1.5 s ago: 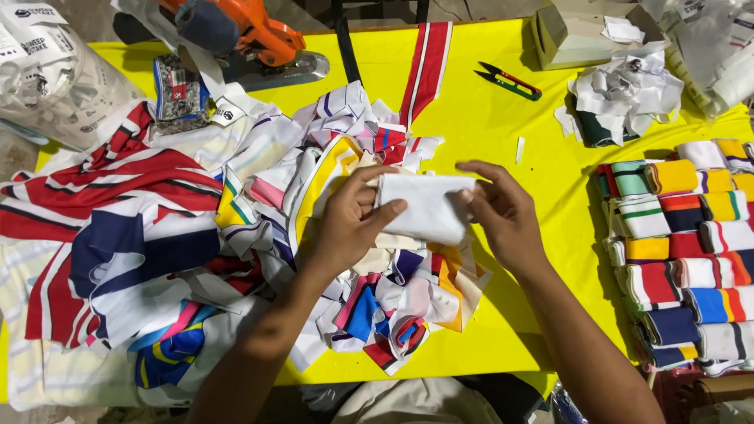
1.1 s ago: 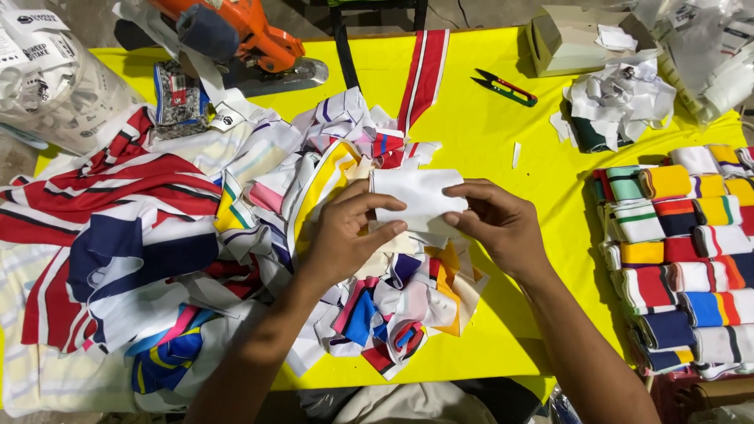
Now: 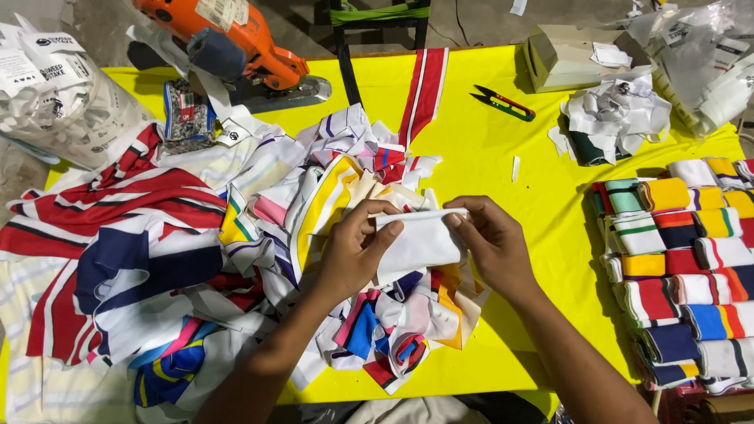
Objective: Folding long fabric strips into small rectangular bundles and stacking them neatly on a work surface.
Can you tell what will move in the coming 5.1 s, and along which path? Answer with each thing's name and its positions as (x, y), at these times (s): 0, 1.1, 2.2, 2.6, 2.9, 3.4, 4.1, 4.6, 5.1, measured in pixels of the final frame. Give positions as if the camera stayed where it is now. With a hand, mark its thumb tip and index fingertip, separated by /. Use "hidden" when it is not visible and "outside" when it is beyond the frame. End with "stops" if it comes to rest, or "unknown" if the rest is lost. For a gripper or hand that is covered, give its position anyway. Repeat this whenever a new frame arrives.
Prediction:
white fabric strip: (418, 241) (417, 217) (413, 230) (416, 238) (418, 247) (423, 235) (581, 252) (705, 249) (694, 257)
left hand: (399, 225)/(401, 214) (402, 232)/(402, 225) (403, 232)/(401, 219) (397, 238)/(405, 221) (390, 247)/(410, 244) (408, 240)/(413, 218) (550, 262)/(561, 253) (679, 260)/(686, 236) (669, 263)/(674, 251)
right hand: (455, 218)/(445, 201) (446, 232)/(438, 223) (426, 240)/(420, 224) (433, 239)/(422, 221) (447, 236)/(426, 244) (434, 238)/(429, 212) (597, 262)/(592, 250) (725, 264)/(725, 246) (706, 269)/(710, 250)

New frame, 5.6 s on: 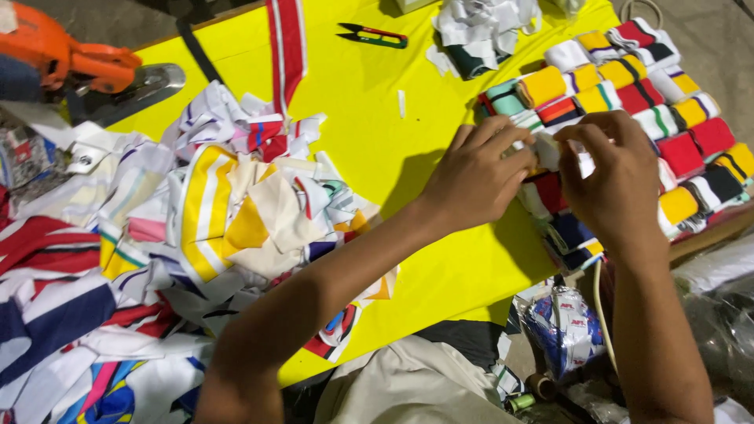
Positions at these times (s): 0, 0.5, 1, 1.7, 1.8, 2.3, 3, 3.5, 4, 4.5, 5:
white fabric strip: (548, 150) (534, 148) (544, 134) (334, 223) (323, 229) (303, 206) (297, 201) (285, 206) (292, 203) (296, 203) (285, 200)
left hand: (520, 171)/(528, 164) (335, 225)/(340, 219) (322, 226)/(325, 221) (326, 235)/(340, 209) (317, 222)/(333, 217) (309, 209)/(292, 206) (304, 210)/(298, 191) (282, 199)/(285, 198) (288, 207)/(296, 203) (288, 204)/(290, 205) (278, 213)/(281, 194)
right hand: (567, 146)/(562, 134) (417, 182)/(403, 171) (551, 115)/(550, 87) (359, 208)/(339, 173) (340, 206)/(320, 173) (328, 189)/(320, 150) (323, 204)/(316, 148) (321, 207)/(311, 187) (323, 196)/(311, 182) (325, 198)/(314, 185) (328, 193)/(318, 167)

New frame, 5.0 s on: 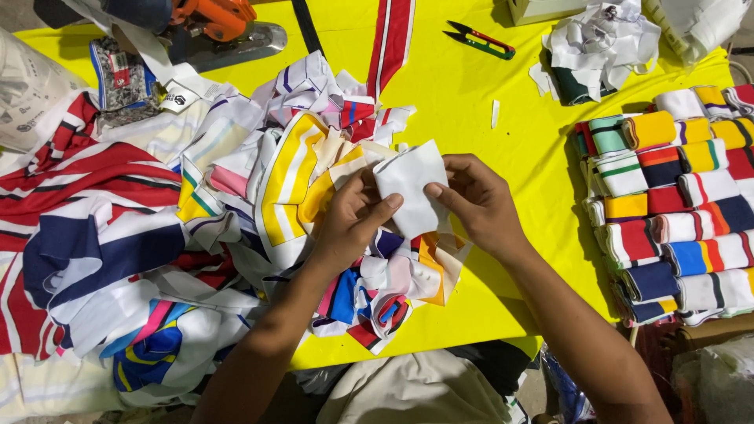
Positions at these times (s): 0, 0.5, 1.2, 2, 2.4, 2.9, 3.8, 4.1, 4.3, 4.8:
white fabric strip: (413, 190) (407, 191) (407, 200) (406, 195) (405, 197) (410, 201) (489, 209) (610, 208) (665, 244) (676, 257)
left hand: (396, 200)/(393, 181) (392, 199)/(389, 170) (405, 200)/(403, 183) (407, 199)/(399, 178) (408, 199)/(399, 183) (407, 199)/(402, 198) (483, 201)/(475, 188) (594, 193)/(587, 178) (663, 221)/(648, 208) (676, 234)/(668, 209)
right hand: (434, 190)/(431, 163) (440, 184)/(429, 171) (418, 206)/(410, 187) (413, 213)/(419, 184) (414, 212)/(416, 181) (421, 202)/(414, 188) (505, 234)/(503, 201) (612, 232)/(637, 216) (680, 276)/(695, 266) (694, 283)/(710, 283)

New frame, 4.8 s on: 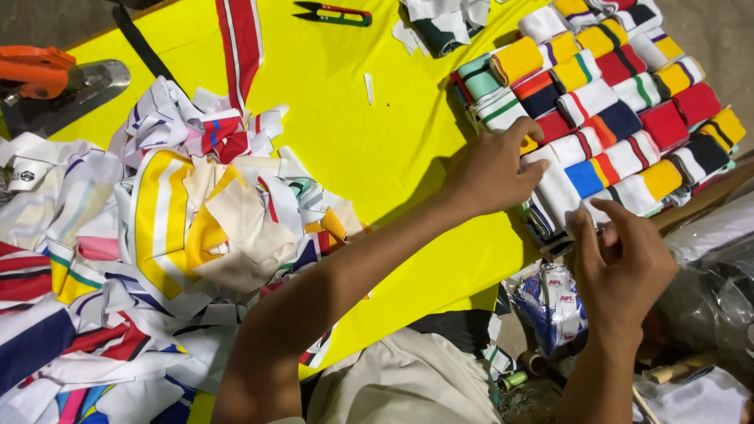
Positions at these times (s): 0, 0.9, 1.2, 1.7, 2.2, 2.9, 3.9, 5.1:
plain yellow fabric strip: (335, 224) (335, 224) (336, 258) (293, 192) (275, 209) (193, 217) (264, 200) (243, 211)
left hand: (547, 166)/(537, 142) (281, 243)/(287, 215) (231, 221)/(234, 206) (269, 251)/(264, 253) (244, 265)/(254, 210) (147, 261)/(112, 171) (240, 243)/(239, 202) (207, 226)/(224, 212)
right hand: (574, 210)/(591, 203) (369, 247)/(355, 237) (301, 239)/(289, 223) (274, 124)/(259, 111) (278, 111)/(265, 105) (215, 268)/(227, 268) (275, 219)/(237, 184) (251, 228)/(235, 195)

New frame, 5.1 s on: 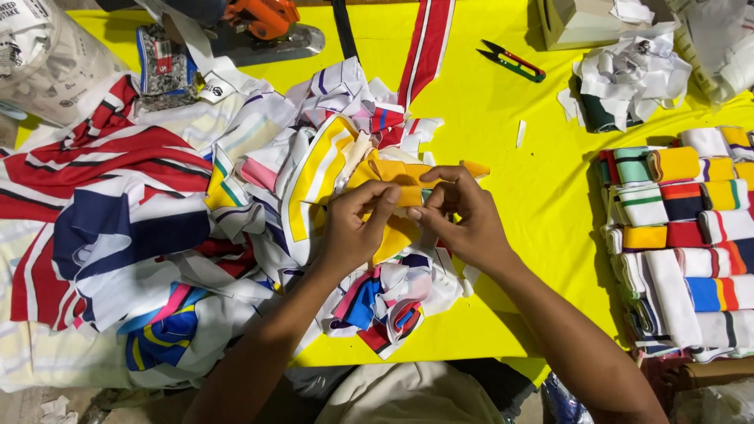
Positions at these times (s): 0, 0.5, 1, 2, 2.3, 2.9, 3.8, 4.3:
plain yellow fabric strip: (408, 196) (413, 181) (415, 180) (415, 198) (415, 195) (412, 190) (409, 198) (405, 198)
left hand: (396, 197)/(407, 191) (408, 197)/(409, 195) (405, 201)/(408, 192) (406, 207)/(409, 189) (405, 204)/(407, 181) (405, 208)/(402, 183) (402, 203)/(403, 185) (411, 206)/(410, 191)
right hand: (417, 214)/(422, 181) (426, 202)/(418, 191) (430, 202)/(426, 195) (437, 200)/(420, 199) (428, 198)/(420, 184) (423, 206)/(420, 194) (430, 203)/(423, 170) (430, 192)/(418, 177)

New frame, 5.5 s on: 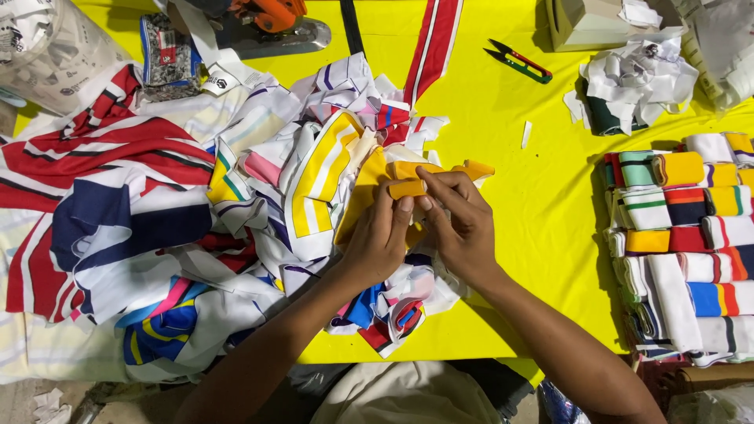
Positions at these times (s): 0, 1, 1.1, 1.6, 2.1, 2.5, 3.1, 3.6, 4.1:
plain yellow fabric strip: (406, 188) (409, 200) (406, 201) (422, 193) (419, 205) (416, 203) (426, 189) (423, 208) (429, 190)
left hand: (408, 206)/(415, 195) (420, 214)/(418, 165) (417, 213)/(413, 161) (421, 212)/(416, 166) (410, 207)/(415, 186) (408, 200)/(416, 193) (416, 208)/(421, 196) (398, 206)/(418, 189) (420, 214)/(414, 185)
right hand: (424, 199)/(423, 167) (421, 209)/(413, 192) (418, 211)/(409, 193) (434, 203)/(433, 172) (447, 219)/(426, 206) (424, 214)/(418, 195) (436, 206)/(434, 184) (450, 200)/(433, 194) (433, 203)/(426, 185)

